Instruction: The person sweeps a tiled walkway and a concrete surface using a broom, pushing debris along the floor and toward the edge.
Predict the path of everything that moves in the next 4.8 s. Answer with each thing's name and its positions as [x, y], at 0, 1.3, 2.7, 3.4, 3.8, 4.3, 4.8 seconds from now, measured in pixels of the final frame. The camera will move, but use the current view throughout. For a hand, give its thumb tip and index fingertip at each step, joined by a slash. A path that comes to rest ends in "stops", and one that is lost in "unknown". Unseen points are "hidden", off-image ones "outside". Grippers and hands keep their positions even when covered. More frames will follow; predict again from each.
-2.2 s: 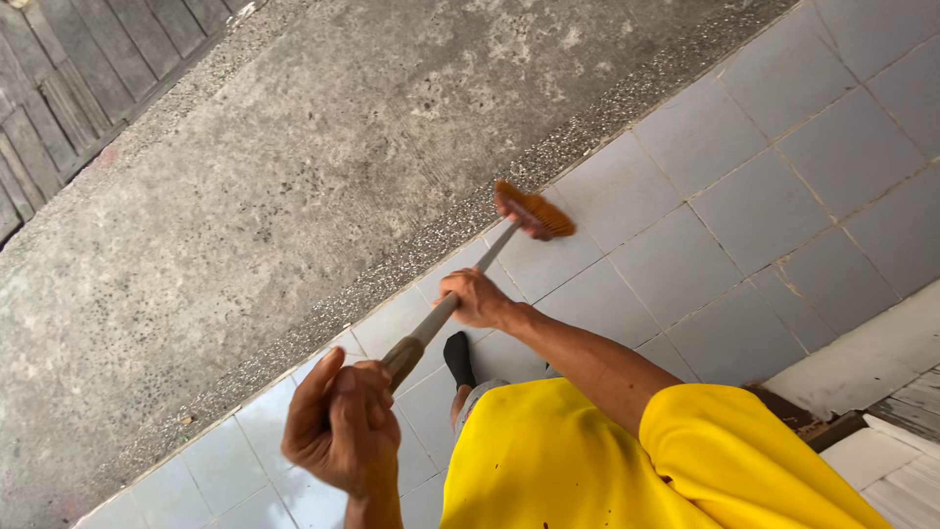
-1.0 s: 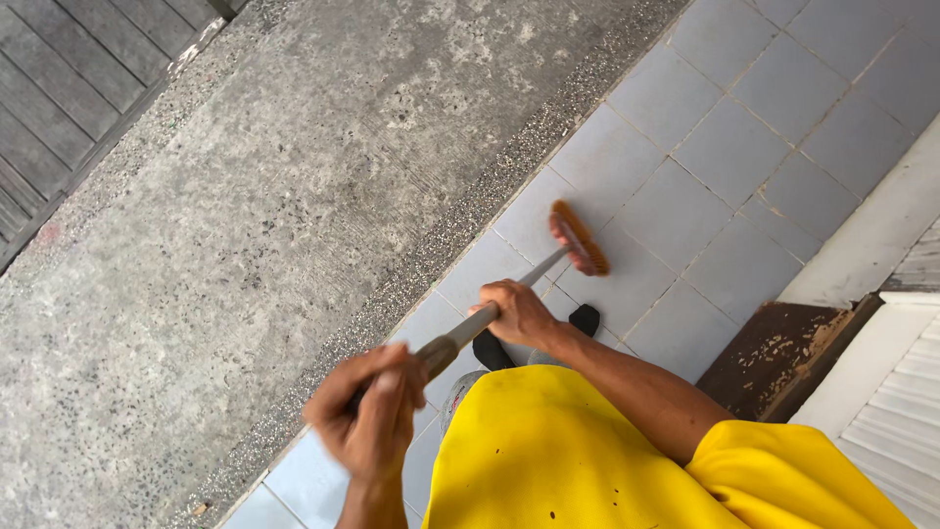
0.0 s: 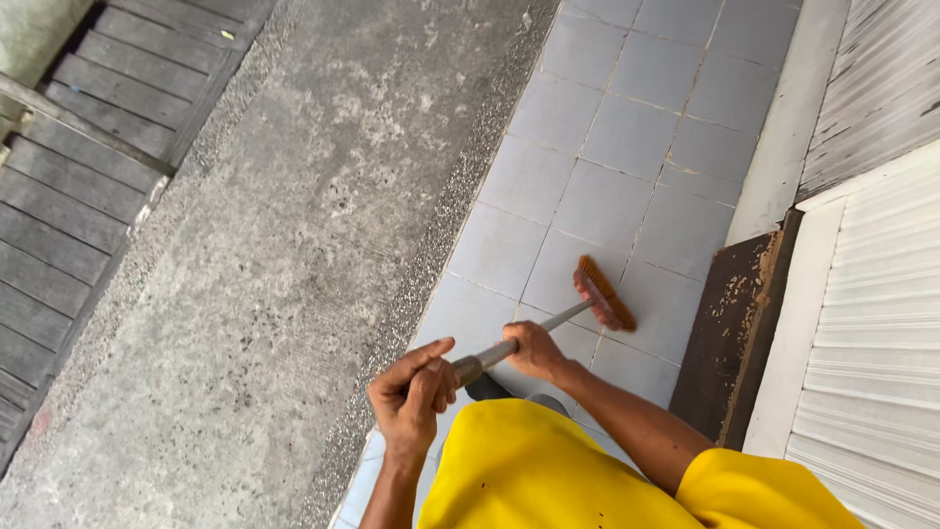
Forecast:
broom with orange bristles and grey handle: [543, 326] [700, 352] [463, 516] [484, 510] [444, 526] [533, 469] [496, 493]
left hand: [432, 362]/[446, 343] [645, 411]/[661, 389] outside outside outside outside/[420, 528] outside
right hand: [493, 347]/[514, 350] [621, 349]/[626, 353] [424, 462]/[437, 471] [445, 467]/[459, 481] [383, 500]/[404, 505] [480, 451]/[498, 463] [442, 479]/[452, 484]

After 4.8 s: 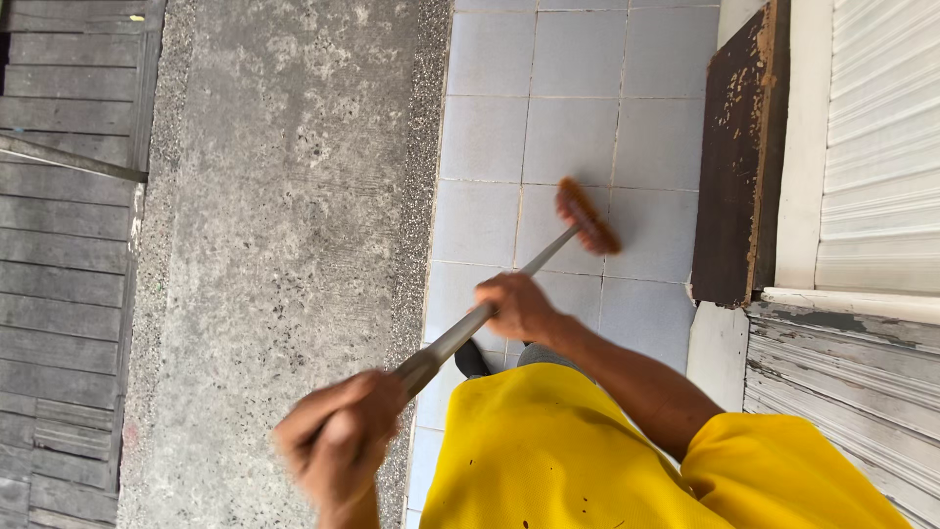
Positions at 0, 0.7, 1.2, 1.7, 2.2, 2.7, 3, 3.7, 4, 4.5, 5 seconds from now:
broom with orange bristles and grey handle: [524, 272] [434, 323] [487, 264] [410, 345] [382, 384] [319, 424] [347, 386] [348, 431] [285, 483] [372, 424] [276, 489]
left hand: [344, 413]/[358, 383] outside/[246, 494] [399, 380]/[403, 356] outside outside outside outside outside outside outside outside
right hand: [478, 310]/[489, 312] [418, 365]/[427, 358] [466, 301]/[486, 294] [398, 392]/[419, 380] [376, 405]/[399, 398] [338, 435]/[359, 425] [367, 394]/[384, 387] [360, 427]/[379, 425] [302, 485]/[322, 477] [374, 425]/[394, 420] [298, 498]/[320, 486]

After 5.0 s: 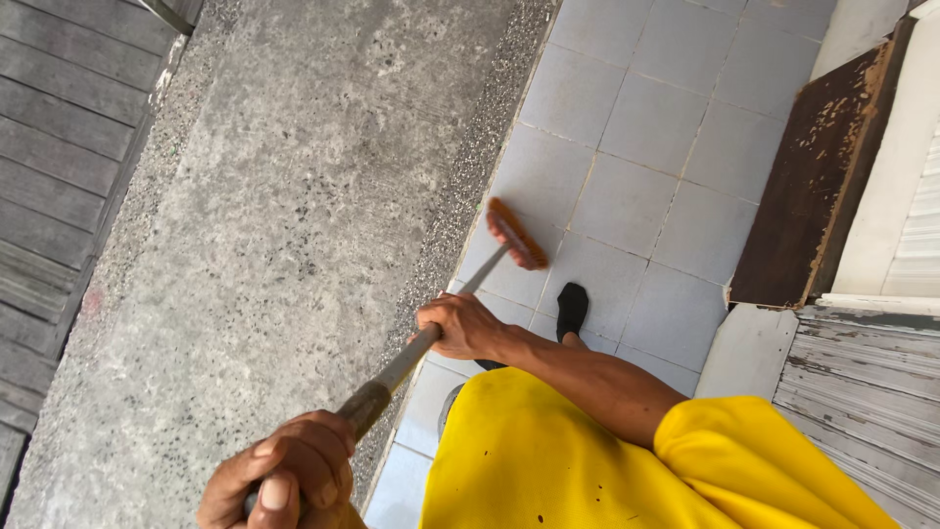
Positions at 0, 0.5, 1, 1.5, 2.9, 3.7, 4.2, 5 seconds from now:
broom with orange bristles and grey handle: [466, 291] [515, 291] [618, 301] [697, 332] [828, 397] [613, 483] [662, 486] [717, 402]
left hand: [284, 488]/[276, 450] [398, 381]/[408, 353] [458, 405]/[476, 385] [702, 509]/[730, 488] [822, 477]/[852, 458] outside outside [624, 493]/[643, 475]
right hand: [415, 342]/[443, 334] [462, 322]/[477, 321] [533, 327]/[560, 332] [580, 358]/[592, 355] [702, 366]/[710, 372] [533, 430]/[546, 439] [562, 429]/[576, 438] [616, 374]/[629, 384]

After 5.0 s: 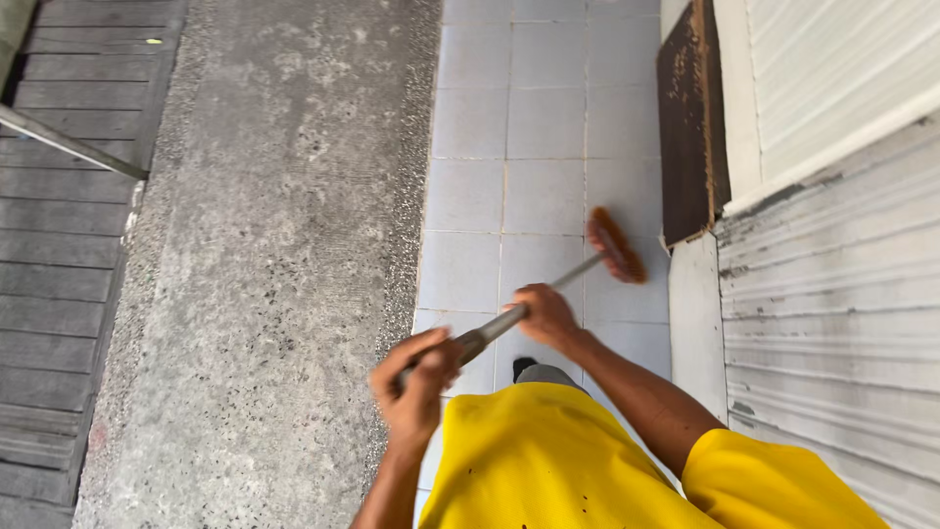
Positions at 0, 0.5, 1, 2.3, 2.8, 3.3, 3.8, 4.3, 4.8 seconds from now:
broom with orange bristles and grey handle: [554, 287] [501, 301] [476, 307] [331, 420] [367, 380] [281, 423] [343, 280] [347, 176] [350, 192]
left hand: [435, 354]/[441, 332] [399, 351]/[402, 320] [356, 411]/[362, 385] outside [218, 528]/[216, 504] outside [211, 374]/[202, 349] [259, 267]/[249, 245] [278, 264]/[273, 240]
right hand: [505, 309]/[521, 315] [468, 327]/[474, 329] [449, 339]/[465, 336] [344, 454]/[358, 444] [368, 396]/[385, 390] [312, 438]/[318, 437] [348, 327]/[361, 324] [355, 230]/[363, 227] [369, 243]/[374, 241]

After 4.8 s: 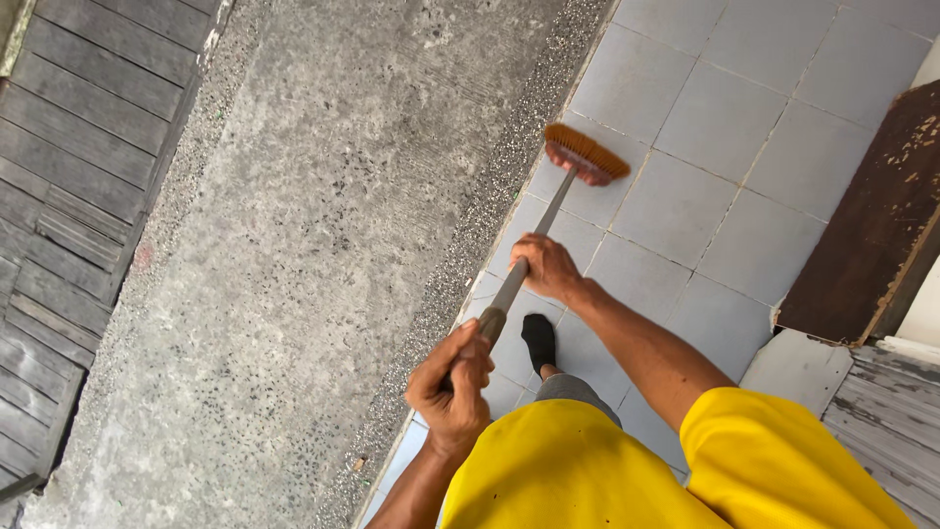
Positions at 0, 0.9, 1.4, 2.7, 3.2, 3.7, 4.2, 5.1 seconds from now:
broom with orange bristles and grey handle: [539, 232] outside outside outside outside outside outside outside
left hand: [462, 350]/[469, 322] outside outside outside outside outside outside outside
right hand: [513, 264]/[519, 264] [349, 488]/[351, 489] [341, 493]/[351, 497] [489, 514]/[496, 520] [549, 514]/[560, 522] outside [659, 478]/[665, 485] outside

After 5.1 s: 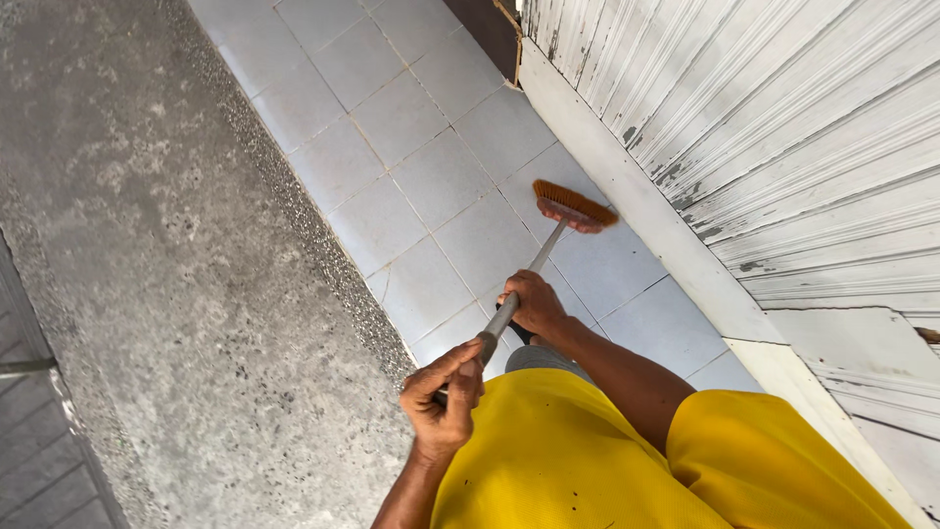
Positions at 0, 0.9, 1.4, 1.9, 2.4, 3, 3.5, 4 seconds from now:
broom with orange bristles and grey handle: [533, 269] [445, 369] [411, 404] [469, 280] [409, 337] [374, 475] [380, 372] [350, 479]
left hand: [466, 364]/[474, 339] outside/[349, 525] outside [429, 390]/[426, 368] outside outside [394, 512]/[372, 497] outside
right hand: [499, 300]/[511, 300] [434, 385]/[452, 381] [412, 448]/[430, 433] [464, 318]/[481, 310] [422, 388]/[439, 372] [408, 526]/[418, 497] [408, 395]/[417, 379] [400, 504]/[412, 483]

